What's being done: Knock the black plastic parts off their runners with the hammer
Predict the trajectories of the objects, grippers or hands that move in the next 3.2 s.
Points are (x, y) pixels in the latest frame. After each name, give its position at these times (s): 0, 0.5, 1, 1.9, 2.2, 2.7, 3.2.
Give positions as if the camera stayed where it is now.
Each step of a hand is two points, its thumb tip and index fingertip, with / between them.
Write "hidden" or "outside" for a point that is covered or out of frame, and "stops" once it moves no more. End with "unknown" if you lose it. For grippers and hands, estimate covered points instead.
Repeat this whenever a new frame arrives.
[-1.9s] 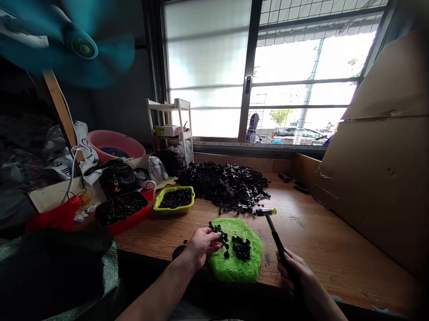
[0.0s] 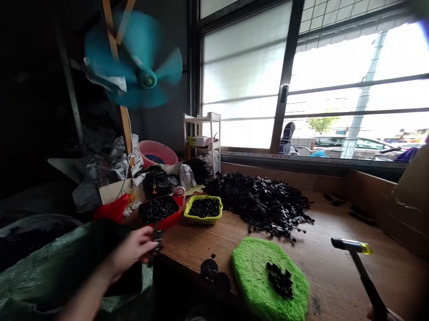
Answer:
small mallet with yellow tip and black handle: hidden (369, 294) (379, 298) (383, 298) (382, 295) (383, 297) (387, 300)
left hand: (162, 243)/(158, 243) (170, 239)/(166, 244) (305, 295)/(300, 285) (250, 292)/(257, 276) (253, 264)/(258, 262) (260, 244)/(260, 249) (256, 237)/(254, 244)

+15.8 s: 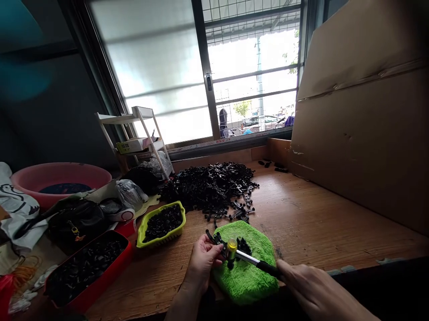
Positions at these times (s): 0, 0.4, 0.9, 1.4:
small mallet with yellow tip and black handle: (263, 267) (271, 265) (279, 258) (286, 251)
black plastic runner with parts: (220, 246) (220, 246) (213, 239) (222, 243)
left hand: (226, 243)/(219, 243) (223, 244)/(217, 240) (215, 230)/(219, 238) (231, 235)/(228, 245)

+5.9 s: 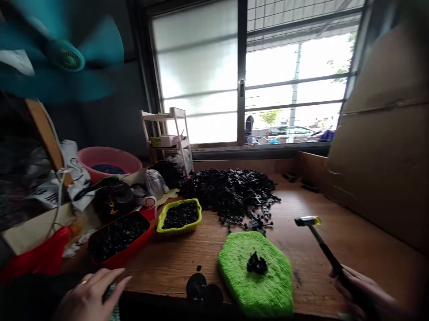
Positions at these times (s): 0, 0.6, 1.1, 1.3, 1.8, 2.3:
small mallet with yellow tip and black handle: (328, 254) (337, 259) (337, 260) (337, 260) (339, 260) (337, 256)
left hand: (146, 275)/(144, 268) (242, 266)/(251, 272) (253, 273)/(261, 268) (253, 259)/(256, 265) (241, 244)/(242, 249) (260, 224)/(259, 221)
right hand: (343, 269)/(337, 285) (346, 271)/(340, 278) (347, 271)/(341, 278) (347, 271)/(341, 278) (350, 273)/(341, 277) (352, 269)/(336, 275)

